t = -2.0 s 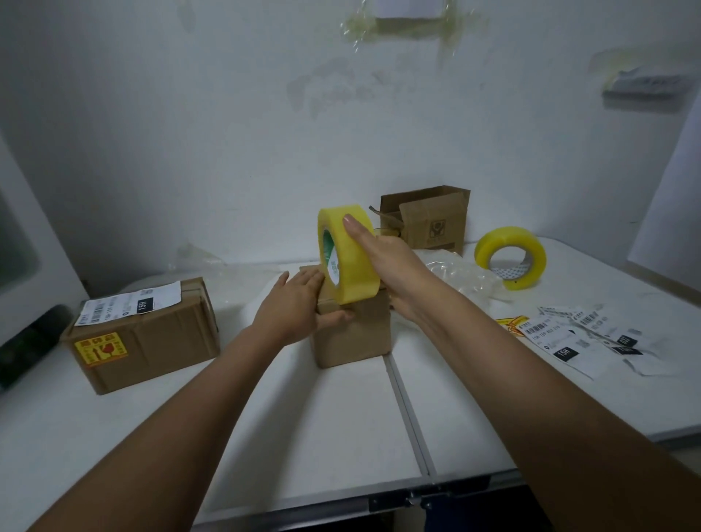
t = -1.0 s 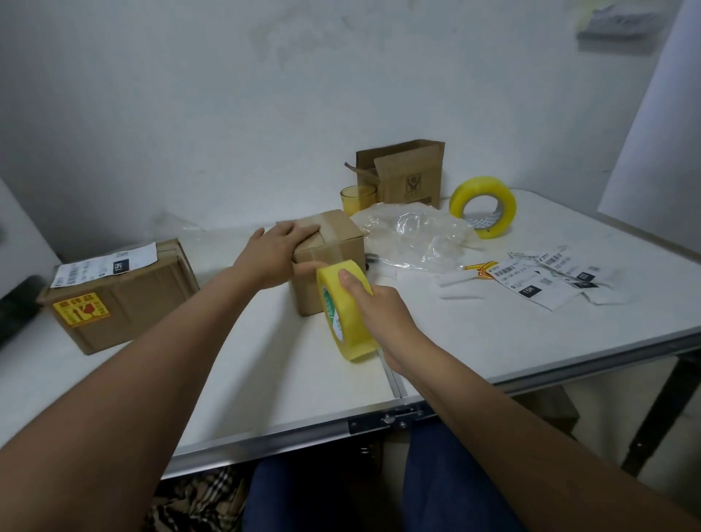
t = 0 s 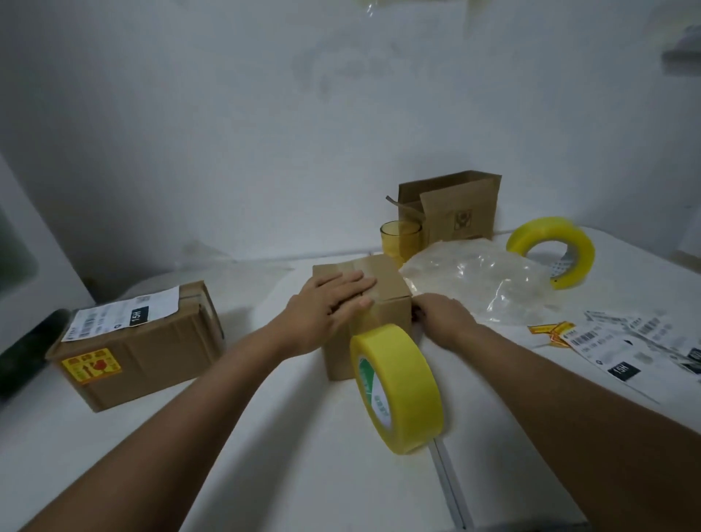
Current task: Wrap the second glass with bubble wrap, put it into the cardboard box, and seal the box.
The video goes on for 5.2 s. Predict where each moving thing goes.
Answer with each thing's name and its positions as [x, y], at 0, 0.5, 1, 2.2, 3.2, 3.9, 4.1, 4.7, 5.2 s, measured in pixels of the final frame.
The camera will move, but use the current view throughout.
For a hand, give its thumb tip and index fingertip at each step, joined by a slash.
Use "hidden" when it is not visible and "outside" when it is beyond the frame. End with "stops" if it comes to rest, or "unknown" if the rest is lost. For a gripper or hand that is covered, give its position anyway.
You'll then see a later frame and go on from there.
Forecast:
yellow tape roll with green core: [396, 387] [396, 387] [396, 387] [396, 387] [360, 403] stops
scissors: hidden hidden [428, 317] [369, 279] [355, 269] [441, 320] [431, 328] [403, 321] [405, 329]
clear bubble wrap: [482, 282] [482, 282] [480, 278] [478, 262] stops
left hand: [366, 300]/[374, 277] [364, 300]/[374, 277] [365, 298]/[375, 276] [354, 296]/[337, 250] [363, 333]/[369, 346] [355, 331]/[370, 334] [357, 330]/[372, 335] [358, 332]/[374, 339] [360, 335]/[374, 341]
right hand: [421, 313]/[410, 317] [409, 311]/[407, 314] [419, 313]/[434, 304] [373, 297]/[364, 270] [358, 290]/[362, 260] [433, 327]/[436, 330] [430, 335]/[438, 340] [408, 334]/[403, 331] [408, 345]/[405, 339]

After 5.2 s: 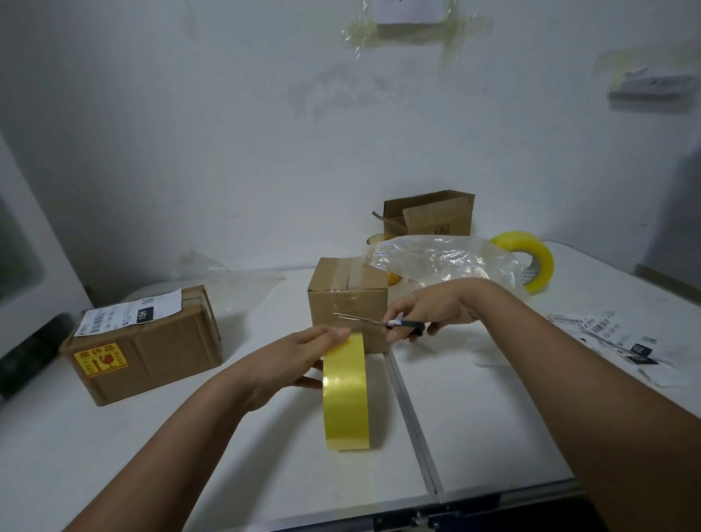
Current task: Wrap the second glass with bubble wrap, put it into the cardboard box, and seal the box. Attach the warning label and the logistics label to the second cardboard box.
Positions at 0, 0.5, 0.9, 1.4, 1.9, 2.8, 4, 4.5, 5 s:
yellow tape roll with green core: [346, 390] [345, 393] [350, 376] [468, 348] [505, 355] stops
small taped cardboard box: [348, 303] [348, 303] [348, 303] [348, 303] [348, 303] [349, 303] [336, 316] [331, 312] [331, 312]
scissors: [386, 324] [428, 346] [430, 344] stops
left hand: [346, 326]/[358, 334] [350, 330]/[359, 334] [325, 310]/[337, 344] [432, 387]/[434, 396] [454, 392]/[462, 389] [325, 289]/[332, 277] [330, 314]/[301, 288] [384, 313]/[408, 276] [421, 289]/[438, 275]
right hand: [389, 339]/[386, 335] [438, 358]/[442, 335] [391, 333]/[383, 363] [481, 282]/[464, 300] [496, 296]/[496, 307] [361, 327]/[345, 326] [362, 282]/[363, 298] [475, 224]/[462, 218] [518, 332]/[529, 322]

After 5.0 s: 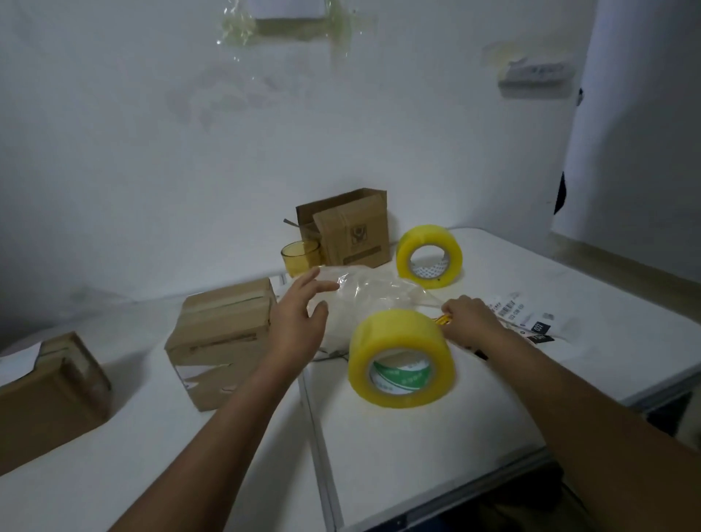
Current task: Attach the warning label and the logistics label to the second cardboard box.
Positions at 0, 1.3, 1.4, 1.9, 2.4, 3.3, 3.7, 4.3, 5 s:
yellow and red warning sticker: [444, 319] [456, 349] [454, 346] [442, 285] [340, 260] [237, 351] [238, 367] [241, 384] [252, 401]
left hand: [321, 302]/[337, 285] [335, 333]/[353, 321] [334, 333]/[353, 321] [334, 320]/[354, 309] [327, 270]/[333, 271] [197, 349]/[212, 347] [204, 360]/[217, 364] [210, 380]/[220, 388] [241, 392]/[254, 397]
right hand: [432, 327]/[444, 314] [442, 341]/[438, 324] [443, 337]/[437, 328] [434, 267]/[437, 261] [321, 250]/[323, 242] [238, 327]/[218, 330] [232, 345]/[213, 346] [242, 364]/[231, 355] [259, 390]/[246, 384]

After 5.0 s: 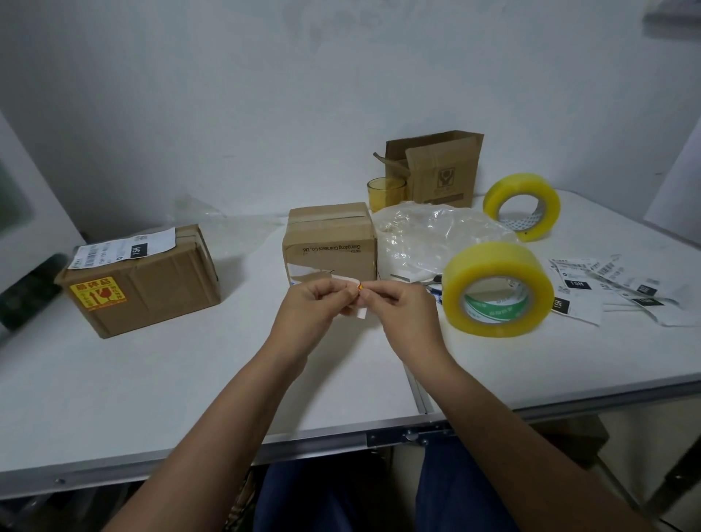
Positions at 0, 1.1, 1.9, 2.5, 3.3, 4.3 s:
yellow and red warning sticker: [359, 299] [360, 302] [363, 306] [363, 291] [345, 305] [335, 302]
left hand: [352, 290]/[362, 296] [362, 287]/[367, 294] [354, 290]/[361, 300] [247, 301]/[245, 311] [249, 304]/[237, 316] [339, 308]/[337, 297]
right hand: [366, 292]/[354, 285] [370, 289]/[366, 289] [364, 295]/[360, 295] [387, 286]/[379, 290] [370, 297]/[361, 298] [348, 286]/[346, 287]

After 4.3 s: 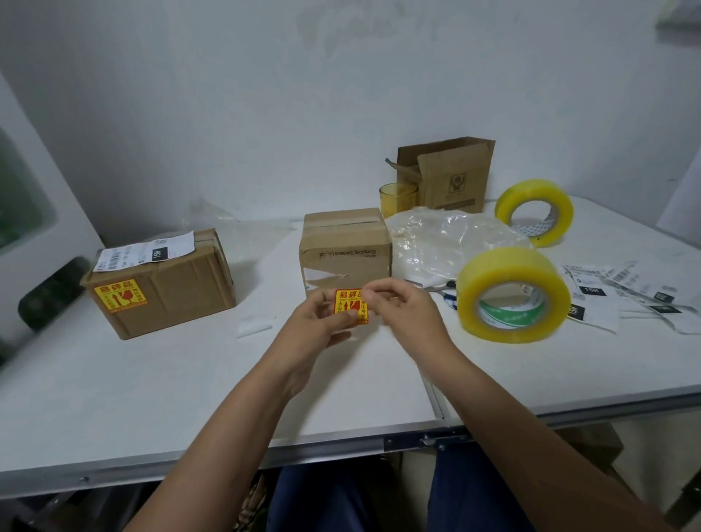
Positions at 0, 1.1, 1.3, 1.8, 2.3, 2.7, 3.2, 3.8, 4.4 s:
yellow and red warning sticker: [352, 306] [332, 274] [322, 275] [333, 268] [331, 269] [331, 270] [331, 268] stops
left hand: [356, 312]/[353, 301] [290, 280]/[313, 238] [295, 279]/[316, 239] [302, 275]/[320, 238] [313, 272]/[319, 238] [317, 262]/[321, 238] [327, 260]/[321, 242] [340, 263]/[323, 244] [311, 281]/[317, 242]
right hand: [365, 290]/[363, 291] [352, 267]/[347, 251] [345, 268]/[352, 237] [352, 259]/[356, 232] [350, 258]/[353, 232] [351, 260]/[352, 235] [350, 262]/[352, 241] [349, 249]/[354, 227] [349, 268]/[344, 231]

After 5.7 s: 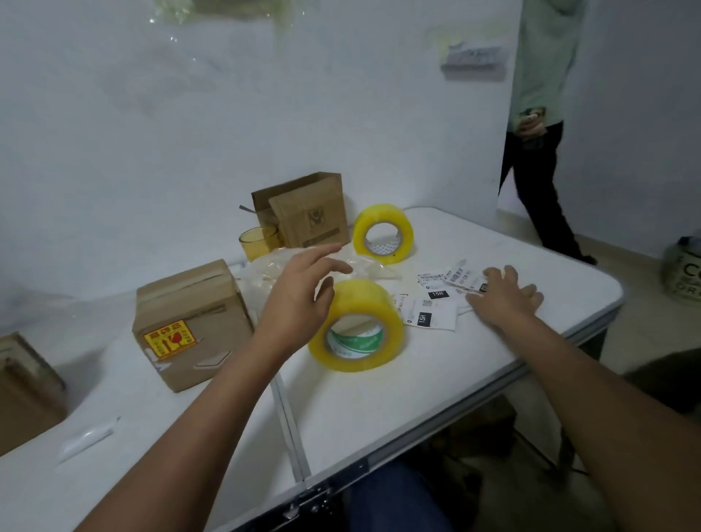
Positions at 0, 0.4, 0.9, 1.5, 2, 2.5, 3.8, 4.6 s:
white shipping label: [469, 279] [447, 274] [445, 290] [436, 271] [303, 220] [168, 309] [175, 384] [194, 382]
left hand: [326, 283]/[347, 274] [320, 286]/[339, 279] [308, 289]/[328, 284] [310, 285]/[330, 277] [285, 231]/[246, 210] [109, 295]/[114, 307] [201, 399]/[202, 403] [129, 378]/[147, 393]
right hand: [471, 294]/[489, 275] [475, 279]/[469, 284] [484, 293]/[474, 279] [458, 260]/[470, 239] [328, 205]/[325, 207] [213, 280]/[210, 280] [207, 365]/[209, 367] [232, 379]/[231, 369]

